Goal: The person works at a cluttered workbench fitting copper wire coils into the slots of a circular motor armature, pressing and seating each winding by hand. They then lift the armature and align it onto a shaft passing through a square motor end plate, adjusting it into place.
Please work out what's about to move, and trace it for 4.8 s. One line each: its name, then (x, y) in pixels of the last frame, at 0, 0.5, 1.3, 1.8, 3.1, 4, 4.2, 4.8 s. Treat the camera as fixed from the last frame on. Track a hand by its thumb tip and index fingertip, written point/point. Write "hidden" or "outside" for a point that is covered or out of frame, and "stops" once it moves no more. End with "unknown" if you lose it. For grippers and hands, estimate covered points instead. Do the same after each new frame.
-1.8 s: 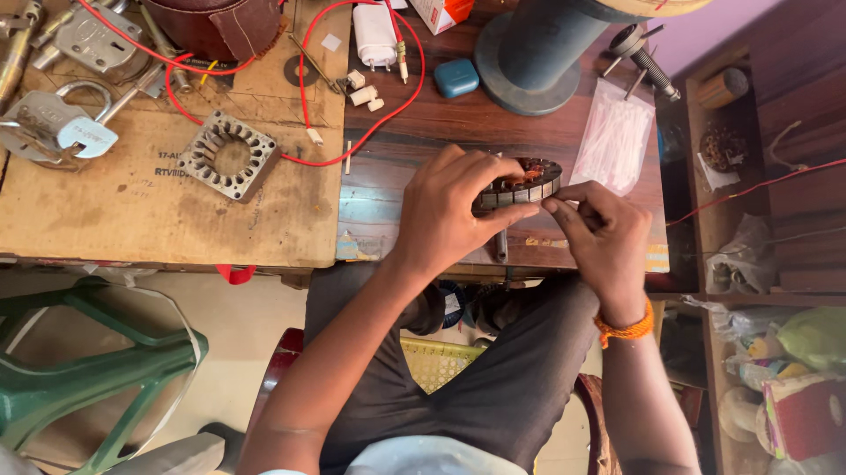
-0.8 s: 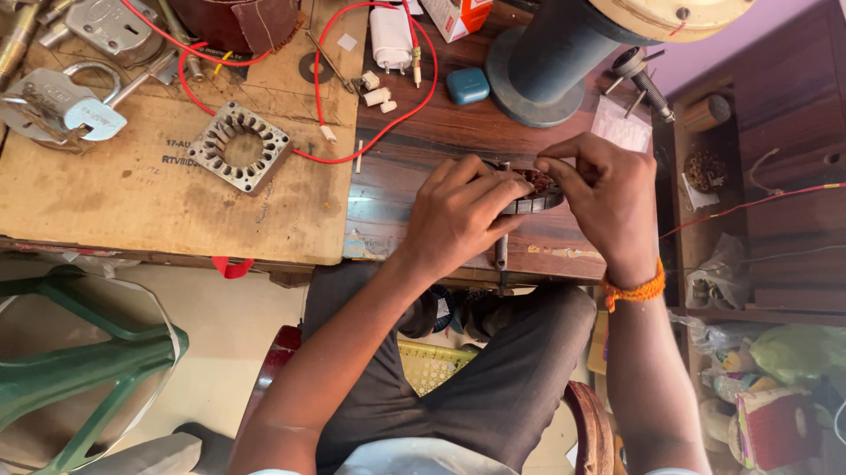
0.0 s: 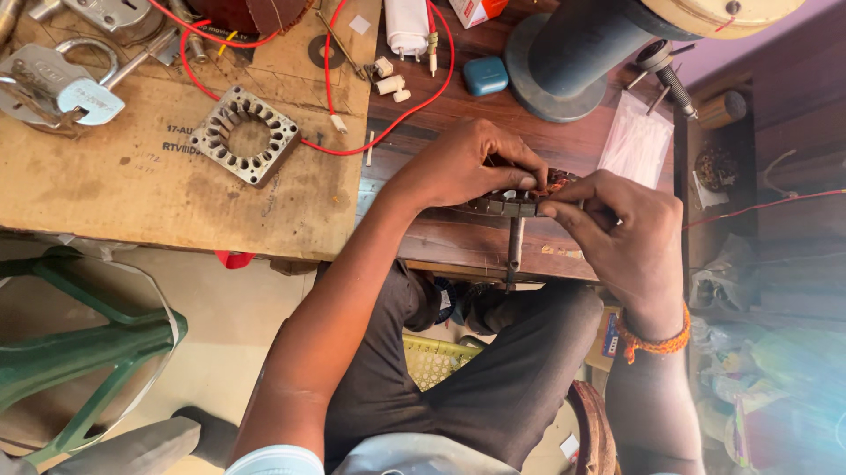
left hand: (530, 188)/(545, 176) (529, 187)/(539, 176) (532, 220)/(552, 184) (529, 218)/(548, 166) (527, 188)/(540, 174) (523, 188)/(534, 176) (522, 187)/(532, 175) (531, 185)/(540, 171)
right hand: (551, 205)/(564, 198) (528, 235)/(537, 232) (587, 224)/(593, 219) (569, 176)/(576, 170) (546, 228)/(554, 222) (542, 224)/(547, 219) (539, 231)/(541, 225) (551, 238)/(554, 236)

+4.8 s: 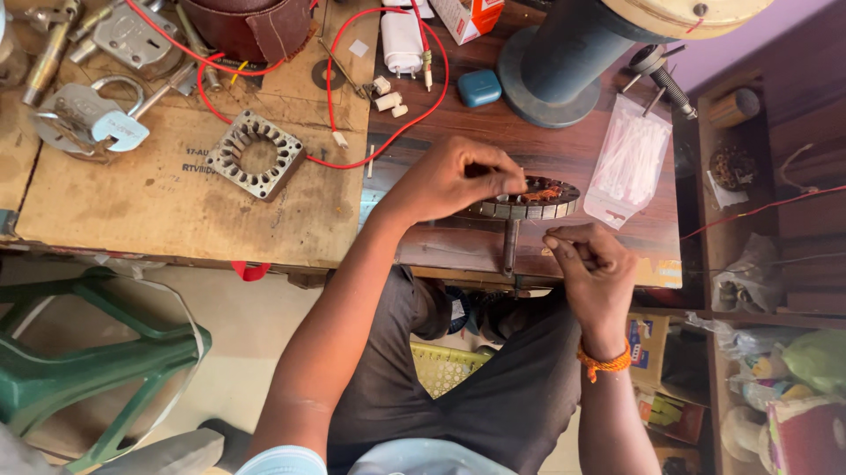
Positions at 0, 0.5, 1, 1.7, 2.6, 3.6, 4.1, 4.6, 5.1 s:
round motor armature with copper windings and shaft: (522, 199) (528, 197) (521, 201) (521, 201) (524, 204) (519, 216) stops
left hand: (525, 189)/(535, 175) (525, 224)/(536, 185) (517, 223)/(533, 191) (525, 224)/(526, 192) (538, 186)/(549, 176) (512, 214)/(523, 203) (510, 216)/(521, 207) (507, 224)/(520, 213) (512, 220)/(521, 206)
right hand: (554, 241)/(556, 239) (556, 243)/(557, 238) (562, 203)/(564, 196) (569, 190)/(571, 185) (550, 170)/(562, 166) (524, 237)/(546, 252) (511, 253)/(535, 259) (500, 259)/(526, 265) (523, 232)/(536, 251)

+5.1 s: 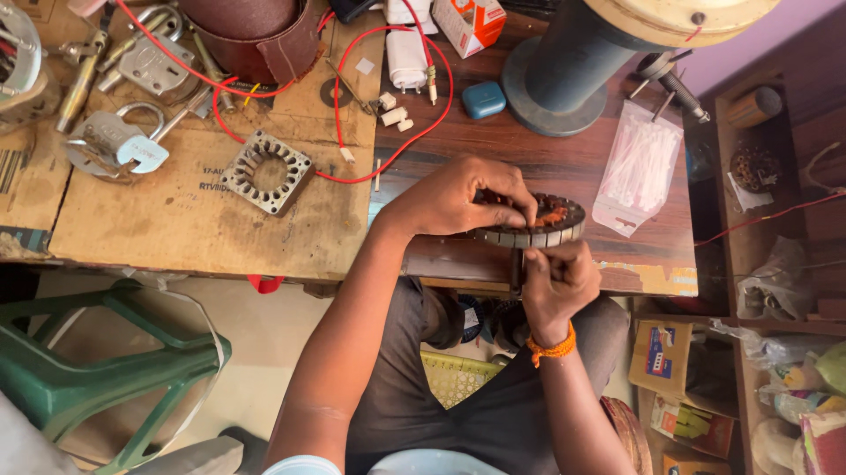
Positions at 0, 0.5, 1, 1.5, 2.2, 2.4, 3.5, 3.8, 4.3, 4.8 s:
round motor armature with copper windings and shaft: (531, 223) (527, 205) (516, 193) stops
left hand: (519, 231)/(528, 217) (533, 243)/(548, 191) (513, 215)/(526, 180) (518, 212)/(525, 177) (508, 225)/(520, 186) (521, 233)/(520, 181) (505, 197)/(515, 185) (507, 192)/(518, 181) (508, 228)/(527, 182) (501, 222)/(515, 184)
right hand: (533, 241)/(547, 260) (518, 224)/(526, 222) (529, 239)/(534, 238) (573, 230)/(572, 227) (546, 167)/(549, 164) (532, 164)/(533, 161) (525, 236)/(535, 230) (503, 249)/(503, 245) (546, 250)/(549, 250) (561, 195)/(564, 192)

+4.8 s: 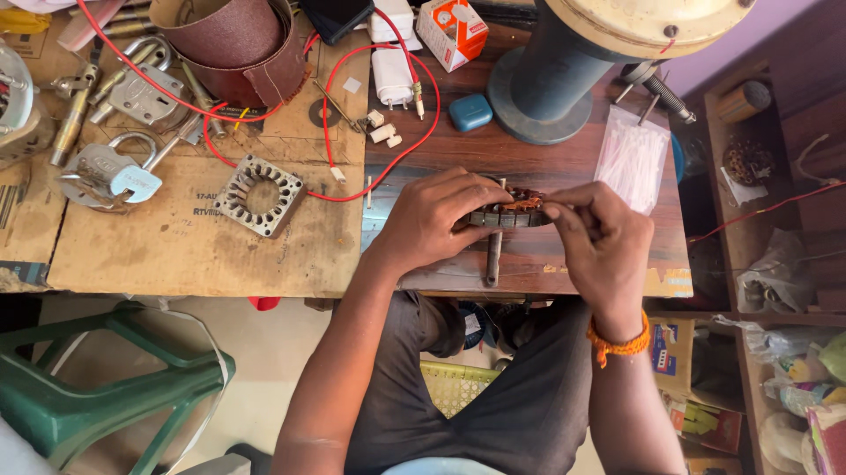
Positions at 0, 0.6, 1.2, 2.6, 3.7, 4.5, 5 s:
round motor armature with copper windings and shaft: (508, 210) (507, 209) (506, 211) (499, 204) (492, 148) (491, 165) (489, 177)
square slotted metal motor plate: (260, 195) (260, 195) (260, 195) (262, 197) (453, 244) (482, 239) (481, 242)
left hand: (493, 233)/(505, 196) (512, 185)/(495, 166) (493, 199)/(503, 198) (268, 206)/(259, 189) (454, 285)/(442, 217) (504, 269)/(449, 199) (416, 233)/(420, 228)
right hand: (551, 205)/(553, 202) (522, 159)/(529, 150) (527, 234)/(538, 218) (519, 238)/(545, 188) (491, 171)/(489, 133) (490, 180)/(483, 147) (556, 197)/(557, 176)

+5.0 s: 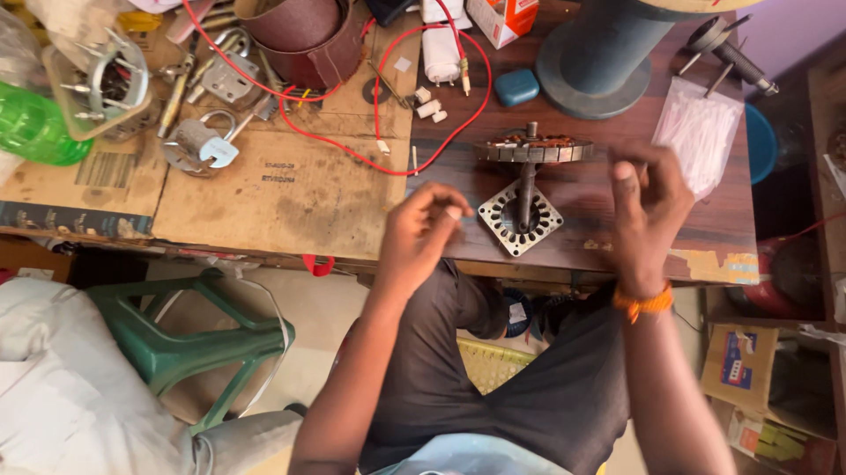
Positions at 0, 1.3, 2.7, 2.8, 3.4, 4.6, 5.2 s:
left hand: (457, 206)/(461, 201) (479, 190)/(475, 184) (506, 182)/(508, 185) (501, 179)/(500, 177) (473, 217)/(475, 209) (476, 203)/(480, 202) (487, 199)/(490, 201)
right hand: (599, 168)/(603, 148) (576, 172)/(583, 180) (596, 165)/(587, 175) (643, 155)/(634, 156) (537, 210)/(537, 198) (530, 198)/(532, 173) (527, 191)/(524, 174)

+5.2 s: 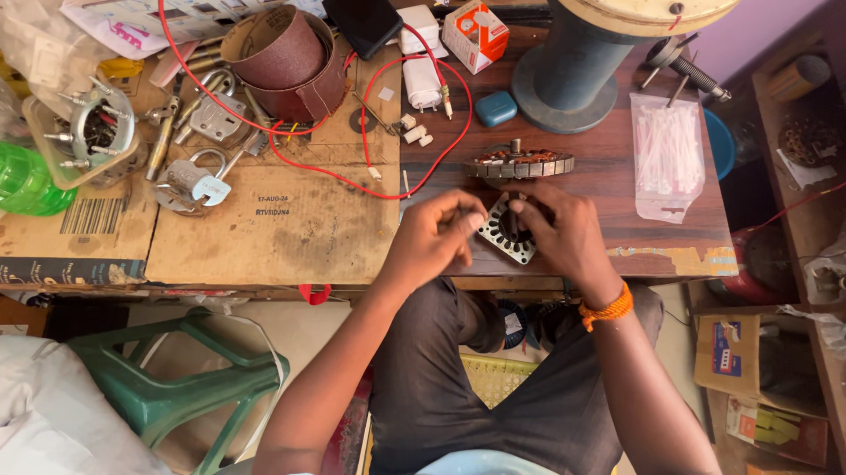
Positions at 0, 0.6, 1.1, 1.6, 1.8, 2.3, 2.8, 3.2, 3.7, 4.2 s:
left hand: (480, 216)/(483, 217) (498, 245)/(498, 246) (479, 191)/(477, 189) (486, 207)/(497, 183) (483, 210)/(498, 186) (499, 203)/(497, 184) (488, 200)/(486, 196) (492, 195)/(490, 187) (500, 191)/(497, 180) (472, 191)/(468, 181)
right hand: (517, 205)/(512, 189) (520, 211)/(511, 190) (567, 193)/(574, 197) (536, 185)/(551, 181) (533, 186)/(557, 190) (526, 183)/(550, 184) (562, 171)/(568, 172) (519, 210)/(524, 191) (535, 202)/(528, 189) (520, 230)/(523, 214)

